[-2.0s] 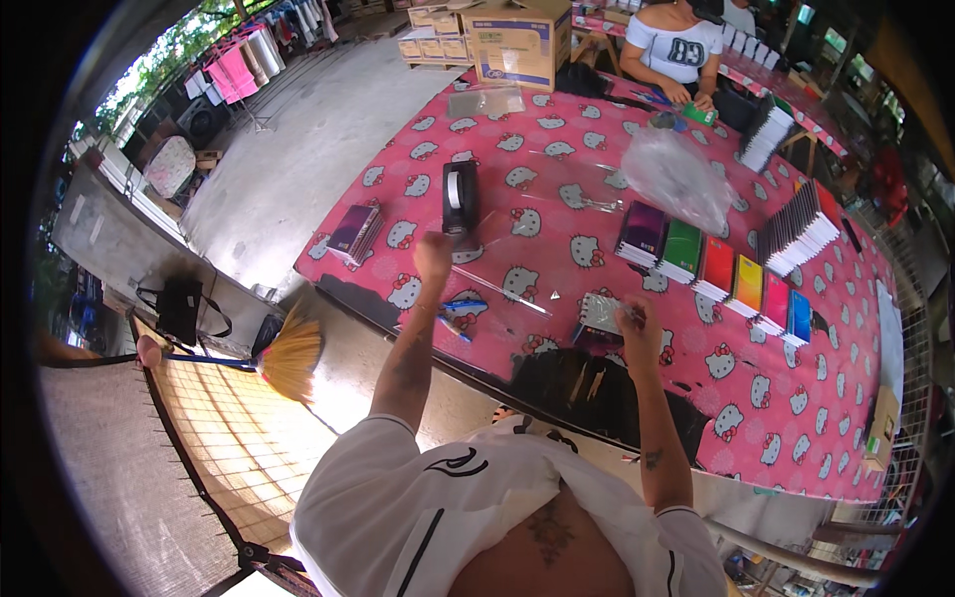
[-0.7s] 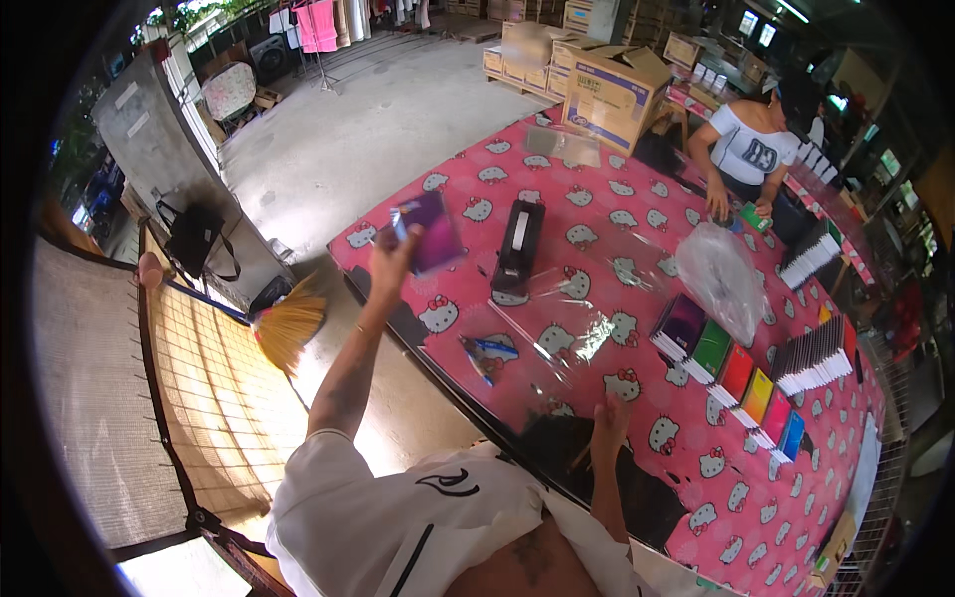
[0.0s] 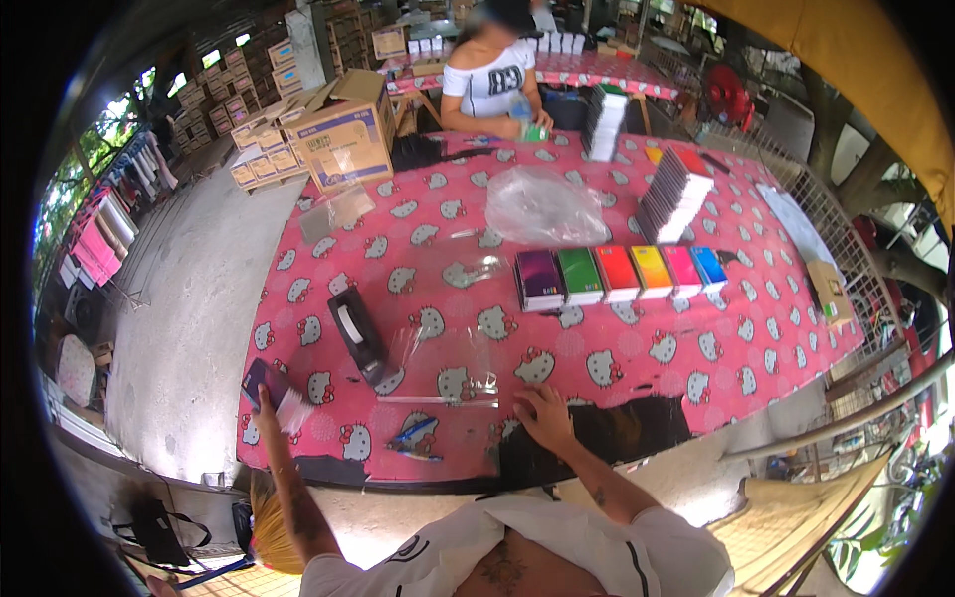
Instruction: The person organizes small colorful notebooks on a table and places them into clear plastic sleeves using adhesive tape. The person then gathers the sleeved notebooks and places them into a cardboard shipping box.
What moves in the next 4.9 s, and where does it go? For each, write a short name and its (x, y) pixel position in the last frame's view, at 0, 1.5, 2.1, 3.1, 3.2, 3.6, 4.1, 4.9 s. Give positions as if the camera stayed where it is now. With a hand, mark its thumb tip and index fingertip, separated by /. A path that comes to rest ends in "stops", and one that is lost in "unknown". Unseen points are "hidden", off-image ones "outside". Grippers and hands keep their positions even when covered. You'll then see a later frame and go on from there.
wrapped notebook pack with purple cover: (269, 387) (271, 349) stops
bundle of assorted spiral notebooks: hidden (699, 341) (674, 372) (692, 368) (689, 374) (691, 367) (691, 367) (682, 369)
red spiral notebook: hidden hidden hidden hidden (628, 267) (617, 270) (619, 283) (619, 283)
left hand: (258, 385)/(260, 398) (711, 302)/(707, 293) (587, 291)/(590, 277) (692, 322)/(683, 322) (697, 344)/(690, 343) (586, 296)/(592, 273) (648, 290)/(637, 285) (539, 304)/(544, 285)
right hand: (519, 407)/(520, 394) (711, 356)/(708, 333) (629, 291)/(623, 274) (694, 352)/(686, 350) (693, 350)/(686, 342) (610, 307)/(602, 283) (689, 299)/(683, 284) (686, 367)/(691, 350)

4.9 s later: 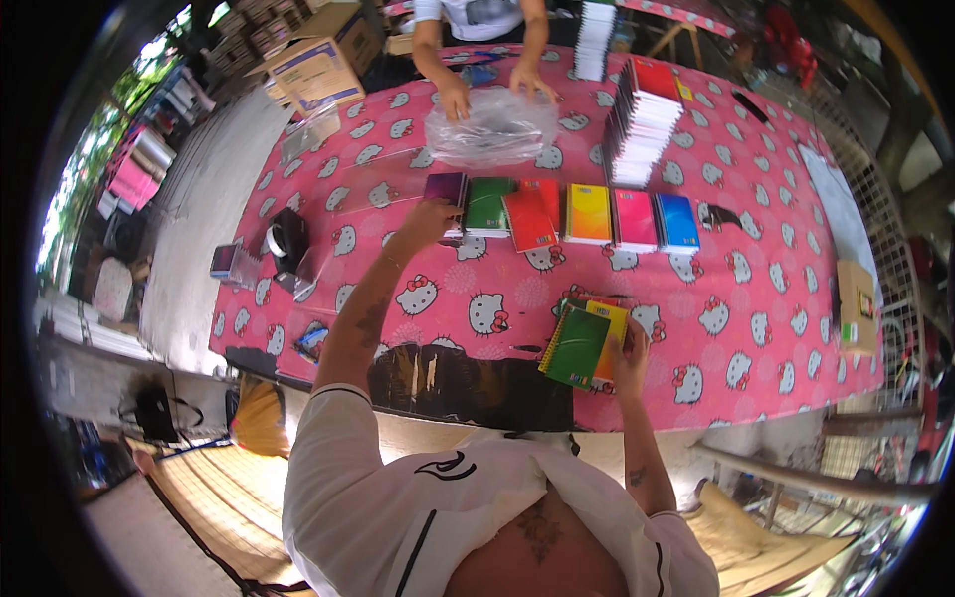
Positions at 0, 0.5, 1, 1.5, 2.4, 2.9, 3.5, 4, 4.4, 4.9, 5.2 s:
bundle of assorted spiral notebooks: (585, 342) (589, 342) (583, 338) (525, 391) (509, 373) (353, 338) (275, 338) (298, 348) (361, 315) (455, 320) (470, 326)
clear plastic wrapping sheet: hidden hidden hidden hidden hidden (351, 186) (395, 168) (401, 270) (444, 347) (462, 349) (470, 353)
left hand: (453, 229)/(462, 210) (450, 198)/(451, 182) (562, 322)/(554, 302) (519, 404)/(519, 356) (512, 401)/(508, 337) (340, 324)/(350, 317) (258, 332)/(267, 326) (275, 341)/(279, 323) (334, 305)/(358, 296) (438, 299)/(448, 309) (461, 308)/(447, 318)
right hand: (611, 339)/(627, 319) (614, 335)/(631, 317) (584, 321)/(595, 308) (581, 377)/(578, 324) (495, 374)/(523, 336) (403, 226)/(406, 196) (409, 132)/(413, 127) (414, 311)/(408, 294) (417, 418)/(414, 390) (485, 365)/(515, 318) (502, 371)/(528, 331)

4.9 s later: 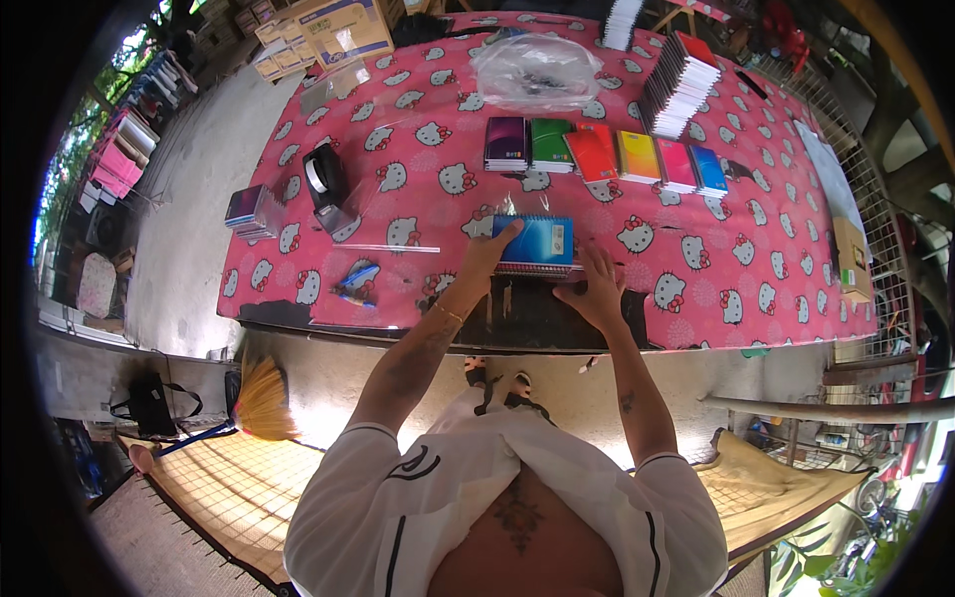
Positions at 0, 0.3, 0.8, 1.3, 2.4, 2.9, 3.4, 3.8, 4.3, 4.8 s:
clear plastic wrapping sheet: (537, 276) (543, 281) (540, 274) (537, 276) (549, 245) (541, 250) (540, 248) (536, 253) (532, 252) (546, 250)
left hand: (517, 223)/(516, 240) (533, 236)/(508, 252) (501, 224)/(504, 247) (481, 312)/(478, 305) (543, 216)/(542, 211) (533, 249)/(537, 245) (539, 257)/(542, 249) (341, 215)/(331, 212) (333, 224)/(334, 221) (546, 260)/(525, 259)
right hand: (552, 295)/(578, 249) (568, 302)/(590, 262) (575, 258)/(571, 263) (570, 335)/(572, 320) (514, 287)/(527, 257) (575, 248)/(578, 226) (548, 281)/(555, 254) (553, 286)/(559, 259) (551, 286)/(558, 262) (547, 291)/(554, 267)

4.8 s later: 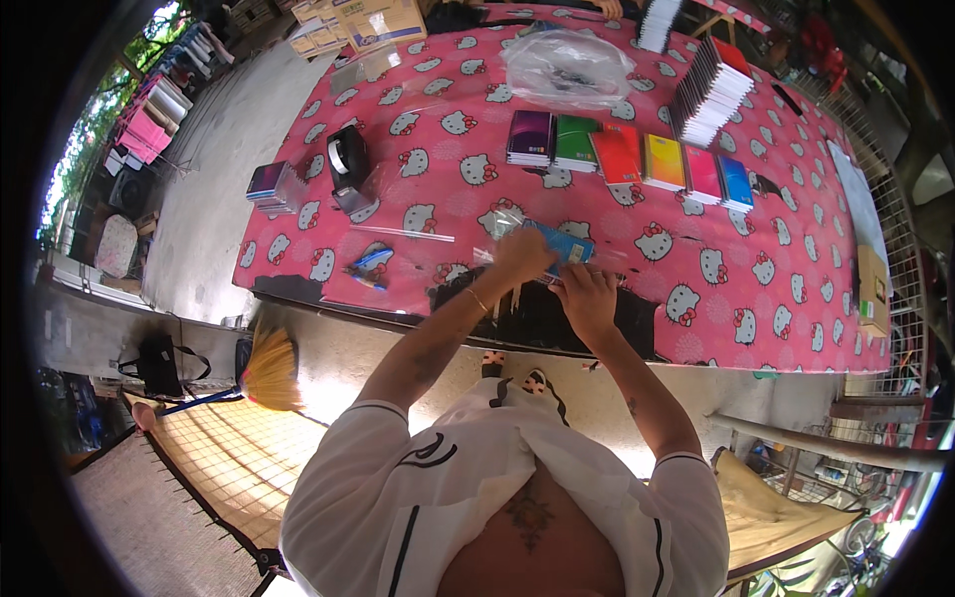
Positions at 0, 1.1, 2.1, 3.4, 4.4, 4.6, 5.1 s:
bundle of assorted spiral notebooks: (560, 251) (533, 248) (531, 240) (533, 250) (529, 254) (529, 254) (544, 250)
left hand: (556, 259)/(536, 256) (341, 188)/(336, 190) (461, 215)/(468, 205) (555, 232)/(562, 187) (523, 255)/(527, 235) (532, 242)/(531, 225) (369, 175)/(353, 172)
right hand: (554, 290)/(563, 267) (556, 246)/(558, 230) (510, 251)/(517, 218) (534, 285)/(530, 252) (543, 260)/(544, 234) (543, 254)/(549, 224) (555, 240)/(570, 218)

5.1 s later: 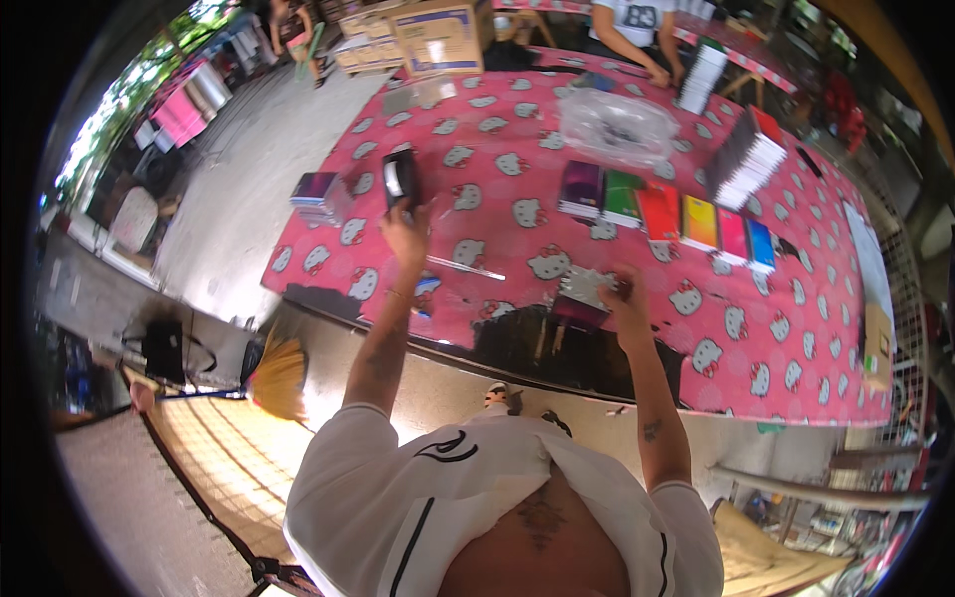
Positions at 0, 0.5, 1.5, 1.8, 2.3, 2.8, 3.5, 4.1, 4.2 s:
left hand: (418, 204)/(402, 198) (380, 228)/(379, 228) (584, 320)/(599, 275) (520, 287)/(504, 258) (395, 226)/(398, 226) (373, 234)/(374, 238) (557, 290)/(569, 282) (575, 289)/(584, 289) (581, 295)/(596, 288)
right hand: (597, 289)/(612, 270) (597, 289)/(608, 271) (560, 342)/(544, 340) (586, 330)/(598, 294) (573, 307)/(579, 293) (562, 314)/(573, 298) (568, 307)/(573, 285) (585, 343)/(586, 307) (575, 345)/(576, 309)

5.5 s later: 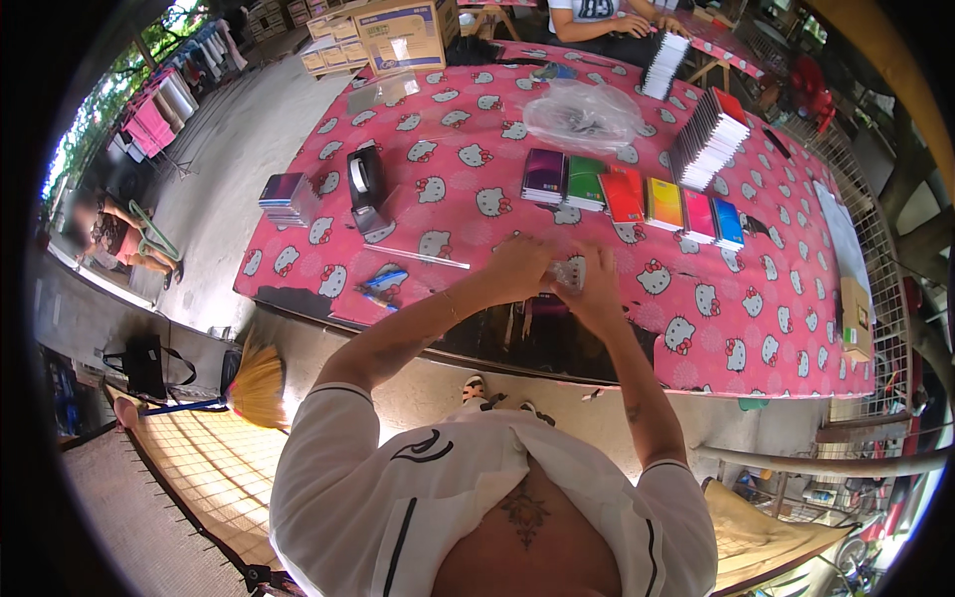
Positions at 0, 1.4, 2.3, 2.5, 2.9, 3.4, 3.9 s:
bundle of assorted spiral notebooks: (558, 282) (549, 282) (431, 277) (290, 176) (282, 179) (330, 149) (330, 149)
blue spiral notebook: hidden (725, 216) (725, 216) (725, 216) (725, 216) (747, 216) (736, 266)
pink spiral notebook: hidden (702, 214) (702, 214) (702, 214) (702, 214) (702, 214) (687, 237)
left hand: (548, 271)/(553, 244) (540, 250)/(534, 241) (443, 283)/(431, 251) (280, 193)/(280, 197) (259, 184)/(266, 208) (661, 252)/(670, 223) (692, 221)/(697, 207)
right hand: (560, 277)/(569, 248) (557, 274)/(564, 255) (508, 389)/(502, 385) (514, 379)/(512, 373) (513, 398)/(511, 390) (709, 235)/(720, 228) (721, 291)/(720, 283)

